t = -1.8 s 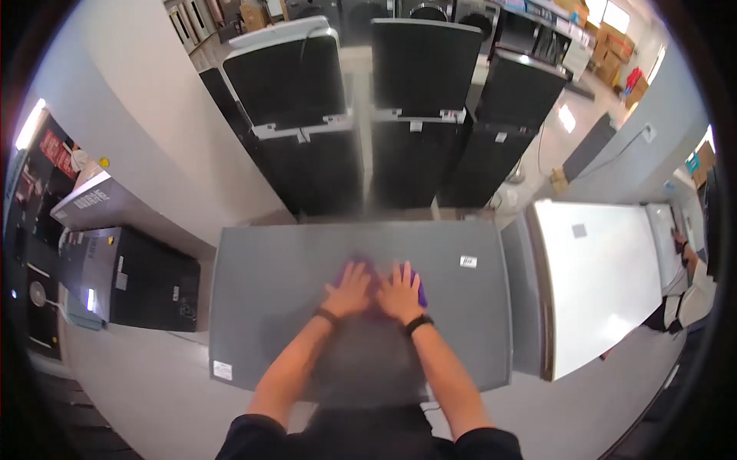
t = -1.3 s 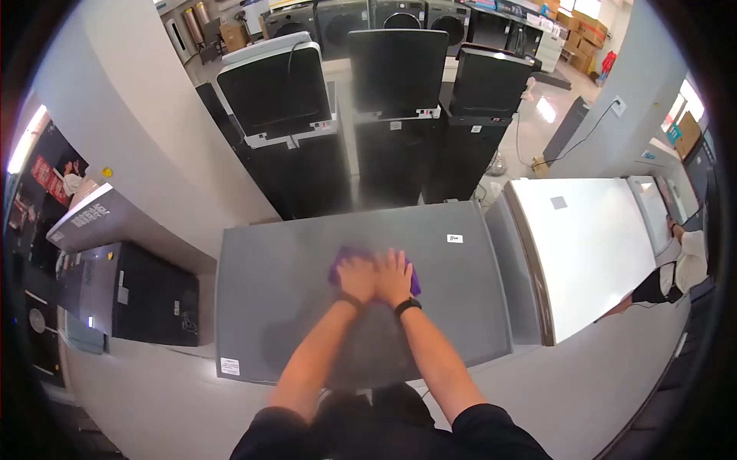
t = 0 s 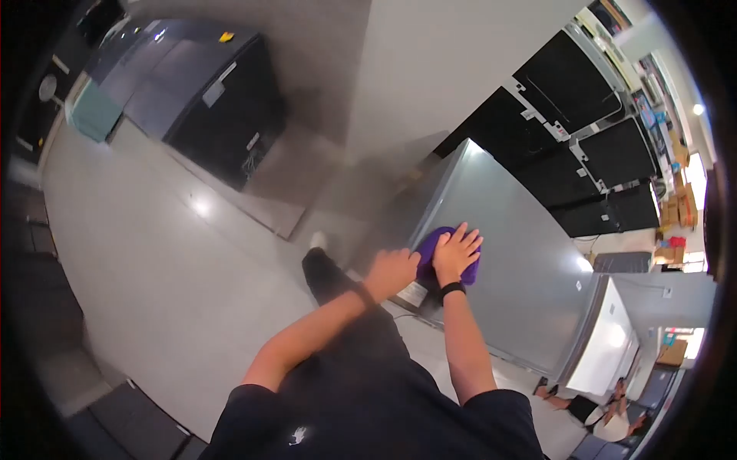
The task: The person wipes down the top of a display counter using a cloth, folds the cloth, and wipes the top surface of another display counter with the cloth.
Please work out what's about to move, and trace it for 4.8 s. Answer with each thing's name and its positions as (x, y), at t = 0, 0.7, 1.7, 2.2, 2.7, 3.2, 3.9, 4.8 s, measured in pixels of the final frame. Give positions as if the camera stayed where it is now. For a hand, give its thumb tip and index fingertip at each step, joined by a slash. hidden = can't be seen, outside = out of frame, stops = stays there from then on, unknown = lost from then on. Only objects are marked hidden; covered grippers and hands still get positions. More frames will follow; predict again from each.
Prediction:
purple cloth: (444, 255) (439, 217) (440, 239) (468, 249) (471, 249) (506, 172) (517, 229) (529, 229)
left hand: (410, 268)/(409, 262) (433, 195)/(446, 193) (432, 209)/(464, 230) (462, 221)/(490, 242) (463, 227)/(489, 246) (499, 159)/(509, 168) (515, 215)/(514, 215) (533, 210)/(539, 213)
right hand: (446, 236)/(465, 225) (438, 231)/(464, 244) (425, 253)/(455, 263) (454, 263)/(479, 272) (459, 264)/(482, 272) (501, 175)/(519, 190) (504, 238)/(519, 239) (515, 244)/(530, 252)

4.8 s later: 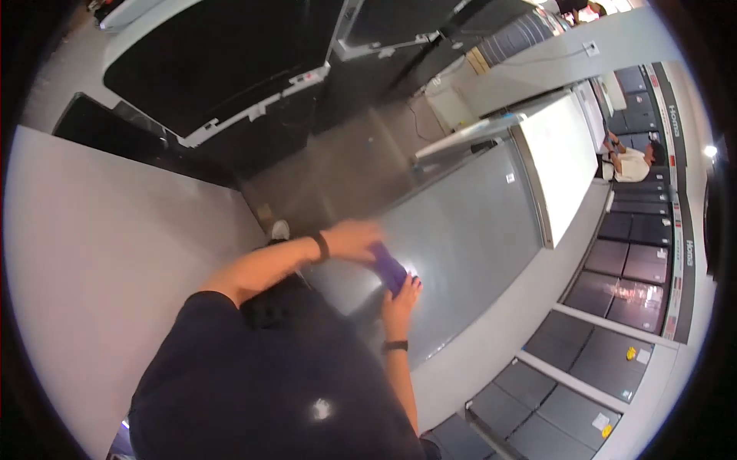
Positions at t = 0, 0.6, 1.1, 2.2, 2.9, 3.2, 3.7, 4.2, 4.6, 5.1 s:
purple cloth: (388, 268) (360, 243) (371, 217) (435, 279) (420, 268) (430, 308) (438, 331) (424, 343) (413, 341) (415, 333)
left hand: (373, 260)/(382, 241) (351, 226)/(341, 225) (350, 213)/(341, 217) (397, 295)/(406, 286) (394, 312)/(394, 301) (396, 338)/(399, 326) (409, 354)/(413, 343) (399, 352)/(402, 347) (380, 339)/(385, 332) (385, 336)/(387, 326)
right hand: (389, 292)/(411, 275) (354, 269)/(380, 251) (383, 223)/(401, 199) (436, 283)/(453, 277) (418, 262)/(431, 247) (429, 311)/(445, 299) (433, 334)/(452, 327) (416, 347)/(435, 343) (409, 348)/(428, 341) (415, 348)/(429, 335)

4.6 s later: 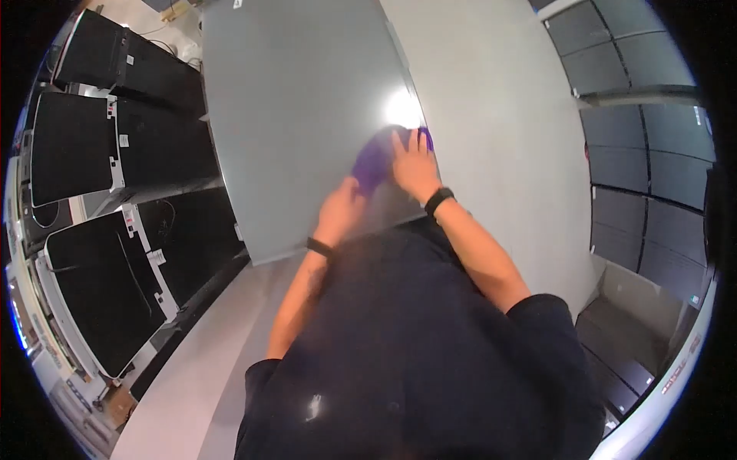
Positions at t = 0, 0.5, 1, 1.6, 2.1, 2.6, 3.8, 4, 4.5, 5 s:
purple cloth: (383, 154) (380, 145) (379, 134) (414, 133) (404, 145) (401, 142) (443, 208) (442, 209) (427, 115) (425, 115)
left hand: (358, 197)/(354, 186) (365, 186)/(355, 178) (376, 174)/(363, 170) (414, 171)/(400, 166) (407, 173)/(395, 168) (411, 174)/(398, 170) (478, 227)/(467, 227) (483, 209)/(471, 212) (473, 121)/(459, 124) (464, 133)/(453, 137)
right hand: (395, 160)/(397, 132) (398, 152)/(388, 129) (397, 137)/(386, 124) (436, 123)/(426, 116) (420, 155)/(409, 139) (419, 149)/(406, 134) (442, 198)/(427, 196) (439, 205)/(423, 202) (424, 103)/(407, 106) (422, 105)/(401, 102)

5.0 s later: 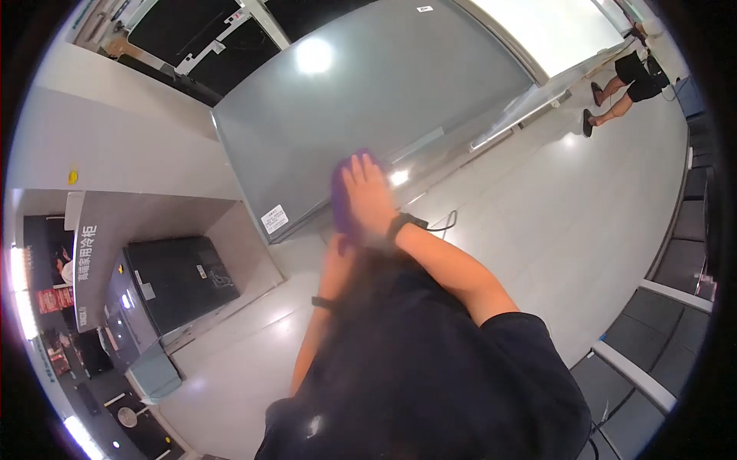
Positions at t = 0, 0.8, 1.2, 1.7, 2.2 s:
purple cloth: (349, 195) (381, 153) (404, 150) (415, 144) (422, 150)
gray chest freezer lid: (359, 103) (359, 103) (359, 103) (367, 91) (364, 92)
left hand: (351, 245)/(344, 236) (337, 164)/(336, 151) (397, 189)/(391, 172) (411, 183)/(409, 163) (415, 174)/(410, 169)
right hand: (355, 188)/(348, 165) (422, 152)/(416, 137) (416, 141)/(407, 123) (414, 146)/(401, 137) (428, 132)/(412, 127)

